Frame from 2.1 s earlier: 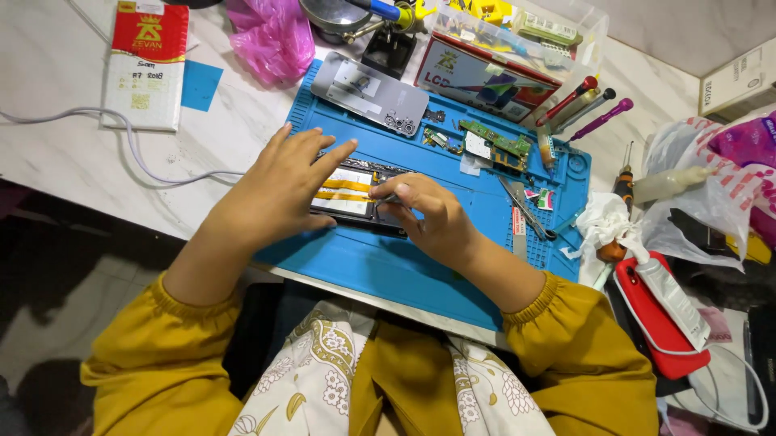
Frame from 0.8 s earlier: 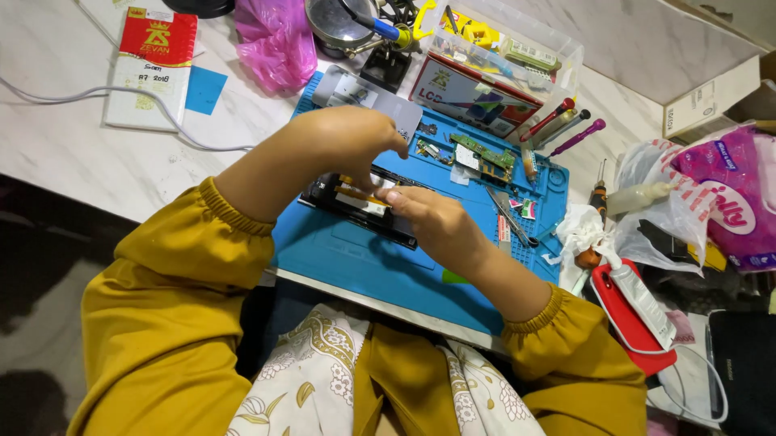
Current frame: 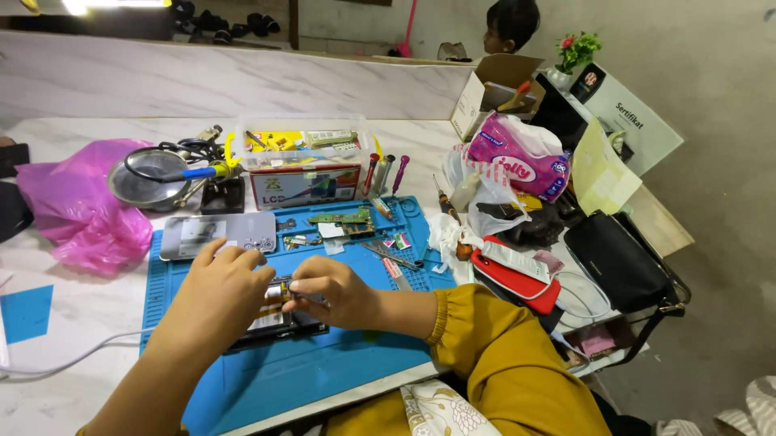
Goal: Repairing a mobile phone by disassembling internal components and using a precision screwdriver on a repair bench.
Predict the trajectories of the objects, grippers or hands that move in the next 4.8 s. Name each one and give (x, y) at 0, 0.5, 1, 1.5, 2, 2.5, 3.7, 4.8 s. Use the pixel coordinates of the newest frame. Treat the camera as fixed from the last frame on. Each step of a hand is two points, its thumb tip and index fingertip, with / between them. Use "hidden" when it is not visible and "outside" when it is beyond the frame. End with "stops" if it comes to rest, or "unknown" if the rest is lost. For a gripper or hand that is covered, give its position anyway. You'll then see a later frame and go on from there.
grey precision screwdriver: (303, 294) (303, 292) (299, 292) (291, 282) (292, 276) (290, 279) (289, 279) (299, 269)
left hand: (258, 290)/(261, 281) (268, 294)/(273, 288) (268, 307)/(268, 297) (279, 319)/(271, 300) (281, 321)/(272, 299) (278, 318)/(273, 297) (278, 316)/(273, 297) (273, 310)/(266, 289)
right hand: (291, 305)/(291, 288) (287, 304)/(292, 283) (285, 307)/(289, 285) (288, 300)/(289, 277) (288, 298)/(291, 270) (289, 297)/(291, 272) (290, 296)/(293, 270) (283, 278)/(277, 267)

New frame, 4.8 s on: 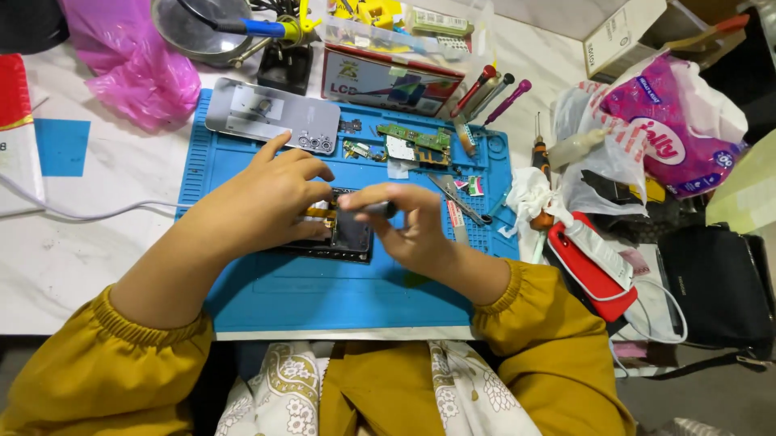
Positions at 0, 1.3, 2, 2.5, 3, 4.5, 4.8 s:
grey precision screwdriver: (373, 210) (532, 109) (463, 133) (409, 154) (413, 160) (384, 168) (383, 168)
left hand: (323, 230)/(321, 205) (322, 228)/(321, 202) (363, 202)/(360, 184) (365, 192)/(359, 193) (366, 191)/(363, 196) (341, 205)/(341, 214) (342, 211)/(337, 223)
right hand: (351, 214)/(349, 200) (522, 115)/(548, 85) (447, 138)/(495, 111) (395, 168)/(439, 131) (396, 174)/(442, 140) (372, 180)/(389, 152) (372, 180)/(384, 153)

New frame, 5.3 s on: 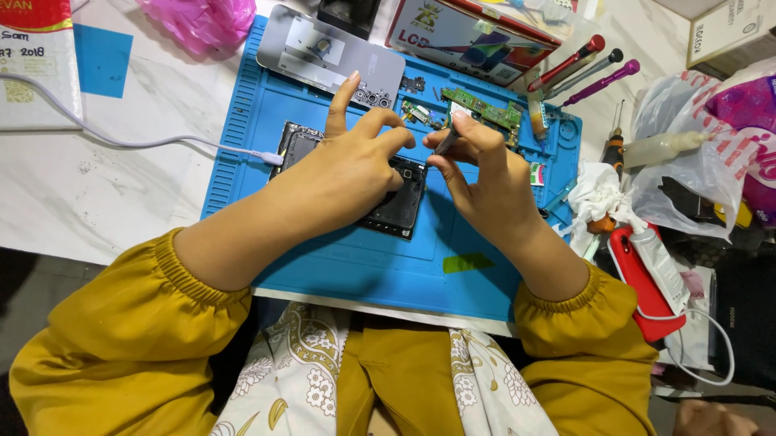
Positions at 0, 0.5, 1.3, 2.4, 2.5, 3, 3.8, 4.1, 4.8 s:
grey precision screwdriver: (446, 139) (447, 158) (450, 153) (444, 151) (438, 153) (435, 150) (440, 156) (433, 158) (434, 169)
left hand: (390, 183)/(384, 194) (391, 185)/(386, 194) (389, 183)/(386, 193) (388, 181)/(385, 190) (387, 181)/(383, 192) (387, 181)/(386, 189) (394, 168)/(393, 174) (390, 169)/(397, 169) (384, 169)/(386, 167)
right hand: (432, 160)/(457, 120) (422, 168)/(453, 163) (426, 164)/(464, 146) (415, 176)/(457, 142) (433, 162)/(446, 146) (431, 161)/(446, 153) (419, 164)/(444, 151) (422, 161)/(440, 149) (422, 170)/(444, 170)

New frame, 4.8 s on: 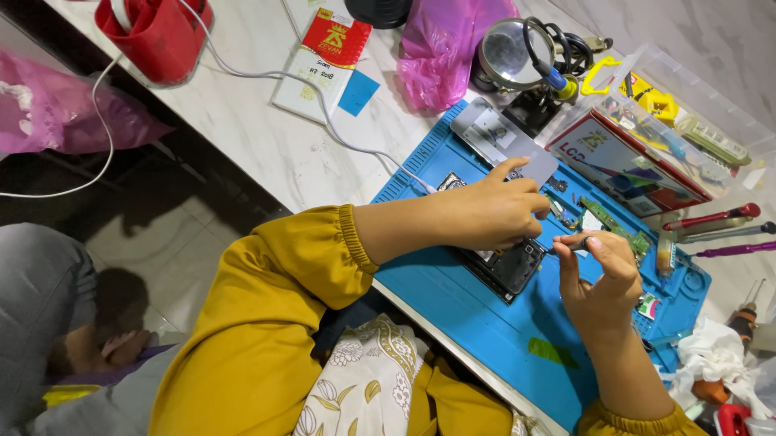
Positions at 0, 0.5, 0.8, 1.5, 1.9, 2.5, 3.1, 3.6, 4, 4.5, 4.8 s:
grey precision screwdriver: (575, 246) (575, 249) (582, 250) (599, 244) (582, 246) (577, 247) (576, 246) (573, 246) (581, 244) stops
red and white screen protector package: (321, 65) (321, 65) (351, 43) outside outside outside (320, 16) outside outside (321, 6) outside
left hand: (515, 236)/(517, 235) (393, 11)/outside (372, 64)/(346, 4) outside outside outside (337, 48)/outside (334, 15)/outside (328, 34)/outside (336, 36)/outside (330, 26)/outside
right hand: (559, 245)/(588, 248) (561, 250)/(595, 250) (569, 248)/(604, 245) (609, 233)/(588, 238) (571, 248)/(600, 241) (561, 249)/(592, 251) (562, 247)/(588, 248) (559, 247)/(584, 251) (564, 247)/(591, 248) stops

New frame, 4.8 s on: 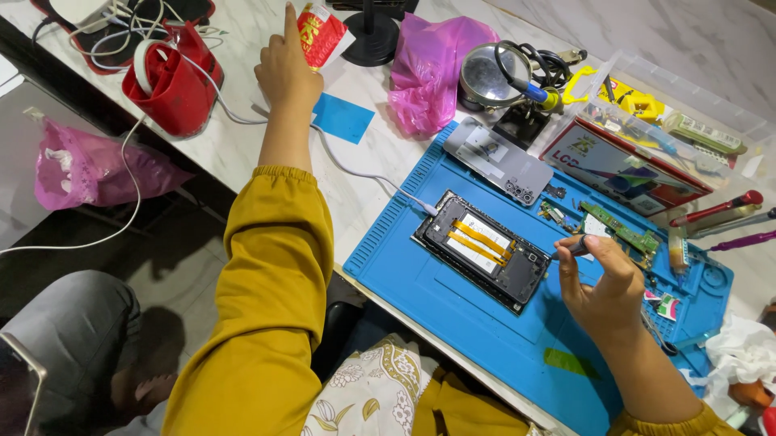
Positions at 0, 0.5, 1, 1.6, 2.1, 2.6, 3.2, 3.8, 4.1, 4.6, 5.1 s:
grey precision screwdriver: (572, 248) (577, 246) (580, 243) (580, 240) (601, 236) outside outside outside outside outside outside
red and white screen protector package: (312, 48) (318, 77) stops
pink plastic bag: (432, 70) (432, 70) (437, 71) (457, 73) (442, 63) (456, 80) stops
left hand: (322, 72)/(286, 9) (386, 80)/(381, 23) (399, 82)/(420, 68) (431, 92)/(457, 61) (408, 103)/(424, 53) unknown
right hand: (560, 251)/(586, 248) (565, 250)/(587, 246) (569, 247)/(592, 243) (568, 245)/(589, 239) (580, 240)/(614, 231) outside outside outside outside outside outside

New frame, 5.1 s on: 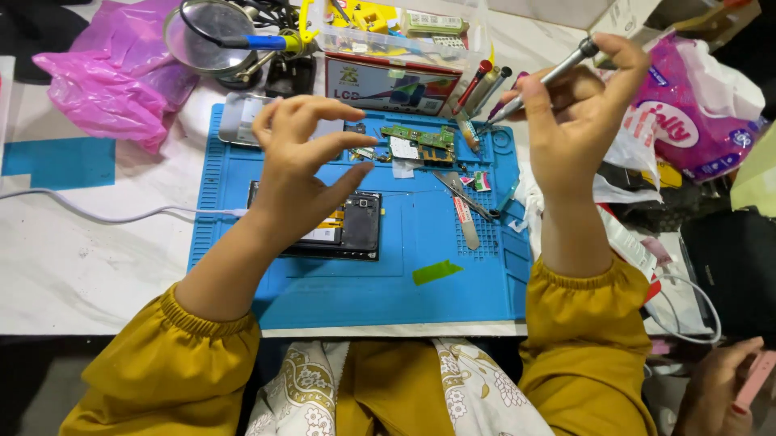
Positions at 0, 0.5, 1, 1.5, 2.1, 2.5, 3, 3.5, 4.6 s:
grey precision screwdriver: (546, 78) (425, 125) (426, 131) (413, 142) (410, 145) (412, 147) (412, 149) (414, 150) (404, 149)
left hand: (371, 159)/(371, 148) (383, 185)/(380, 173) (382, 176)/(378, 179) (379, 176)/(372, 175) (364, 169)/(361, 169) (367, 162)/(365, 166) (376, 167)/(371, 170) (378, 170)/(373, 171) (336, 145)/(333, 136)
right hand: (529, 75)/(589, 49) (409, 134)/(460, 102) (409, 141)/(461, 108) (399, 148)/(448, 120) (396, 152)/(443, 128) (399, 155)/(446, 133) (400, 155)/(445, 138) (400, 159)/(446, 138) (371, 170)/(414, 131)

